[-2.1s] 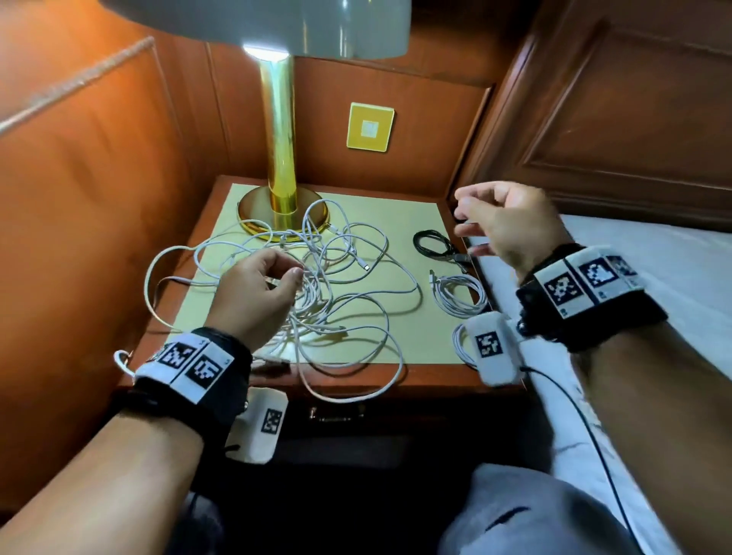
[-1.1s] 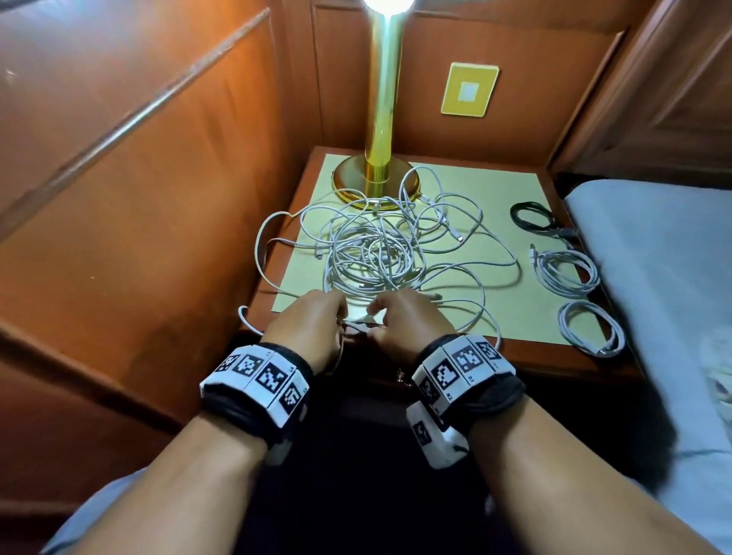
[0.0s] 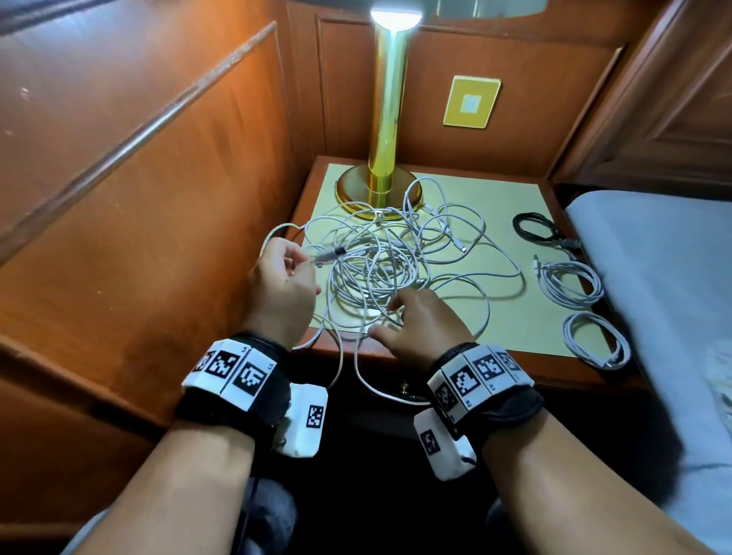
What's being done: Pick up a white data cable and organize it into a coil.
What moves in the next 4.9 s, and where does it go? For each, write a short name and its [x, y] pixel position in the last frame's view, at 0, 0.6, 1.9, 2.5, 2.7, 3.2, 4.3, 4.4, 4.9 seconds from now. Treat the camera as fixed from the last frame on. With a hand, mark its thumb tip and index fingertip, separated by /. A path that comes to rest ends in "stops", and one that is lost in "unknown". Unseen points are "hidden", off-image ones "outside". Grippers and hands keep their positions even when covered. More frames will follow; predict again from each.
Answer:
white data cable: [357, 326] [370, 328] [389, 249] [394, 249] [392, 225] [375, 169] [474, 514] [462, 493] [490, 394]
left hand: [303, 258]/[313, 258] [318, 269]/[311, 293] [333, 256]/[312, 243] [372, 287]/[379, 280] [319, 256]/[326, 264] [308, 224]/[316, 242] [393, 461]/[382, 426] [416, 475]/[401, 400] [382, 417]/[389, 426]
right hand: [367, 325]/[390, 309] [384, 315]/[395, 324] [453, 234]/[437, 229] [439, 239]/[415, 233] [479, 221]/[460, 210] [456, 254]/[441, 233] [508, 446]/[495, 472] [494, 470]/[482, 509] [660, 385]/[630, 359]

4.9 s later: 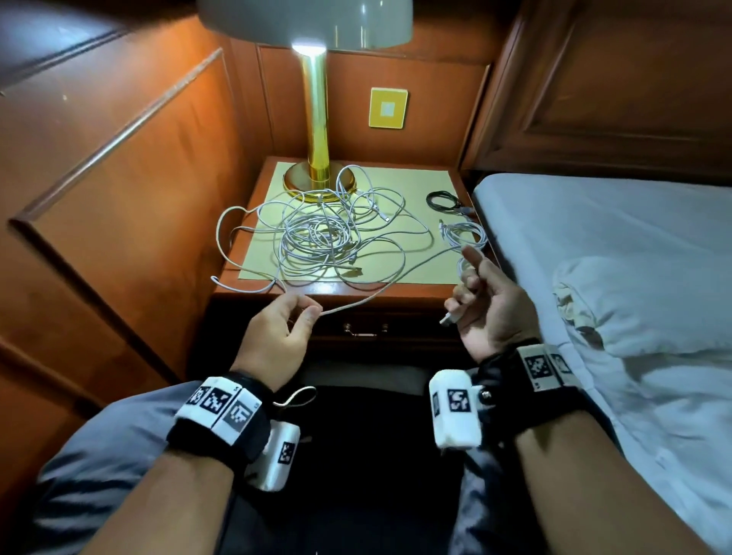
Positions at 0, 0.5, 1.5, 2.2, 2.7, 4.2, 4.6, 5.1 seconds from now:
white data cable: [383, 286] [363, 336] [352, 330] [357, 330] [358, 339] [356, 335] [354, 337] [371, 316]
left hand: [315, 310]/[319, 314] [354, 325]/[337, 324] [327, 305]/[329, 320] [340, 305]/[344, 317] [347, 310]/[351, 312] [343, 317]/[343, 328] [339, 311]/[333, 331] [312, 294]/[299, 309]
right hand: [477, 263]/[460, 251] [371, 313]/[356, 328] [382, 324]/[361, 321] [372, 319]/[375, 317] [369, 306]/[357, 330] [370, 296]/[374, 325] [365, 311]/[354, 328] [391, 285]/[386, 303]

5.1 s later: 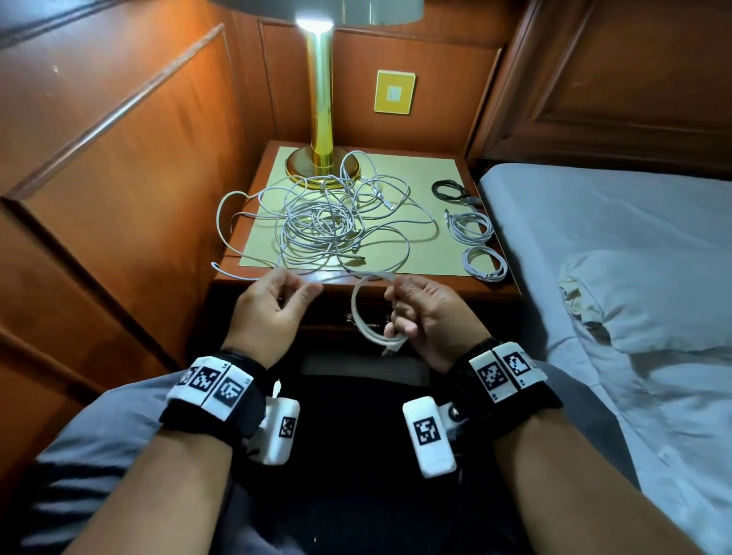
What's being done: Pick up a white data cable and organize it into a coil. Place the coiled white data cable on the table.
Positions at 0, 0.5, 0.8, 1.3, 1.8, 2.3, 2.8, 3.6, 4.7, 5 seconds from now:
white data cable: [375, 307] [391, 309] [359, 340] [369, 327] [372, 325] [361, 324] [367, 314] [369, 310] [446, 244] [451, 236]
left hand: [315, 283]/[301, 298] [354, 341]/[370, 338] [349, 314]/[332, 312] [345, 301]/[342, 313] [342, 306]/[353, 301] [340, 298]/[360, 298] [353, 317]/[361, 302] [352, 314]/[353, 314] [363, 281]/[365, 285] [394, 248]/[387, 241]
right hand: [396, 276]/[391, 294] [395, 284]/[394, 304] [365, 298]/[365, 327] [382, 280]/[392, 304] [391, 279]/[398, 305] [375, 288]/[373, 311] [390, 280]/[386, 301] [393, 275]/[386, 294] [465, 243]/[460, 255] [470, 235]/[465, 250]

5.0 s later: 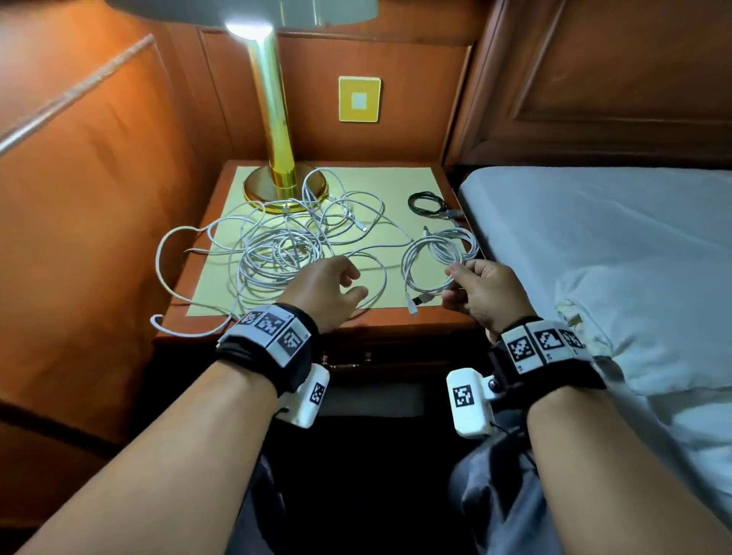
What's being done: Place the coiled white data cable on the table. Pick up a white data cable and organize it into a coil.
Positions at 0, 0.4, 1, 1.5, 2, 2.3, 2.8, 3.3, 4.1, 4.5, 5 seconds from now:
white data cable: [430, 268] [442, 257] [428, 273] [414, 284] stops
white data cable: [372, 263] [380, 259] [351, 227] [340, 214] [336, 205] [260, 183] [207, 224] [311, 261] [340, 232] [278, 250] [276, 243]
left hand: [366, 285]/[357, 275] [390, 293]/[373, 268] [326, 247]/[333, 240] [319, 229]/[318, 227] [310, 208]/[313, 202] [233, 212]/[236, 211] [160, 241]/[149, 238] [250, 304]/[253, 287] [227, 298]/[228, 295] [262, 250]/[259, 219] [165, 216]/[192, 235]
right hand: [452, 263]/[448, 279] [461, 251]/[457, 267] [445, 267]/[443, 280] [430, 275]/[434, 286] [407, 232]/[417, 222] [338, 279]/[341, 264] [325, 289]/[329, 290] [307, 294]/[319, 295] [359, 210]/[350, 218] [277, 269]/[287, 269] [328, 258]/[344, 236]

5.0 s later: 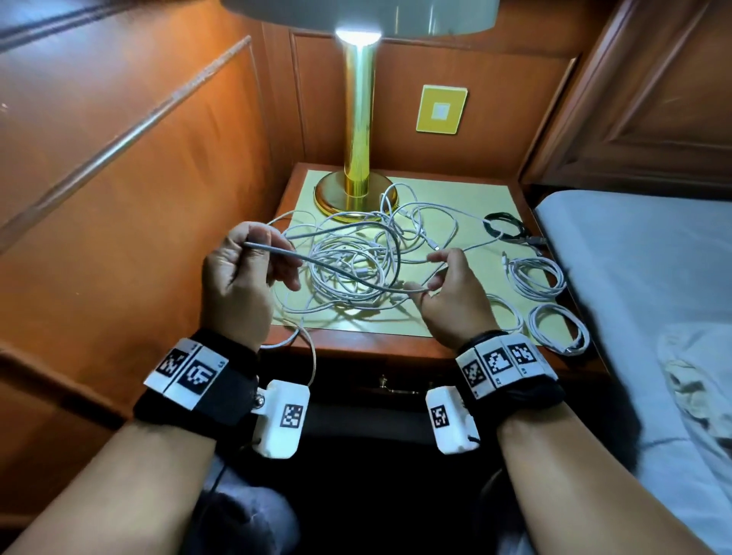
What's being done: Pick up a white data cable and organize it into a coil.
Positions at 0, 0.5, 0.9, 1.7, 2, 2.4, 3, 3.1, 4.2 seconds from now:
white data cable: [360, 263] [379, 236] [402, 240] [374, 281] [368, 270] [378, 267] [369, 521] outside [476, 472]
left hand: [262, 229]/[286, 251] [333, 264]/[316, 240] [372, 302]/[363, 274] [337, 253]/[351, 243] [377, 308]/[397, 312] [365, 339]/[392, 359] [320, 411]/[366, 409] [329, 448]/[379, 456] [412, 482]/[436, 482]
right hand: [407, 282]/[427, 259] [423, 249]/[409, 264] [425, 241]/[414, 259] [385, 274]/[381, 239] [361, 290]/[369, 232] [397, 263]/[382, 245] [387, 502]/[391, 427] [392, 514]/[405, 420] [490, 428]/[461, 417]

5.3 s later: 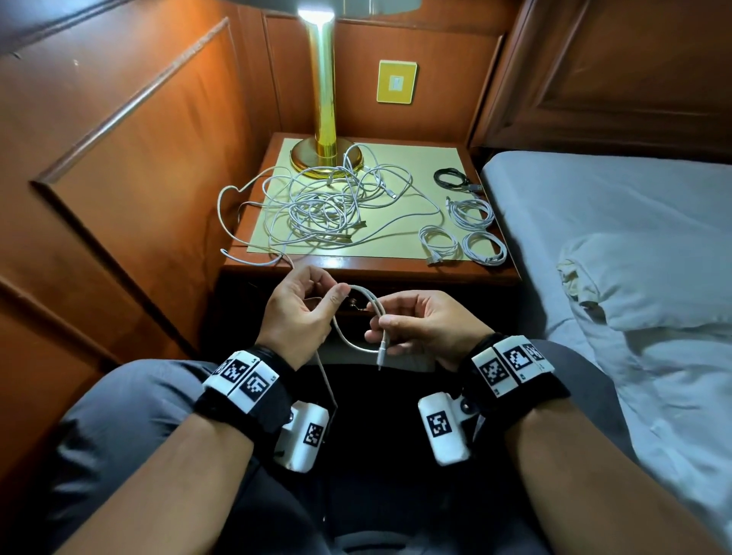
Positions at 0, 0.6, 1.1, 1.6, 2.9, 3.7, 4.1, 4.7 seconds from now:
white data cable: [359, 322] [361, 327] [361, 317] [360, 321] [385, 316] [373, 331] [379, 322] [415, 285]
left hand: [345, 281]/[334, 290] [352, 291]/[354, 308] [348, 286]/[352, 305] [351, 288]/[353, 299] [371, 307]/[359, 308] [356, 288]/[346, 292] [369, 307]/[372, 306] [319, 281]/[322, 274]
right hand: [379, 319]/[369, 309] [375, 311]/[384, 306] [375, 300]/[384, 302] [382, 314]/[379, 314] [398, 278]/[388, 297] [380, 286]/[375, 317] [399, 265]/[404, 301] [455, 243]/[450, 266]

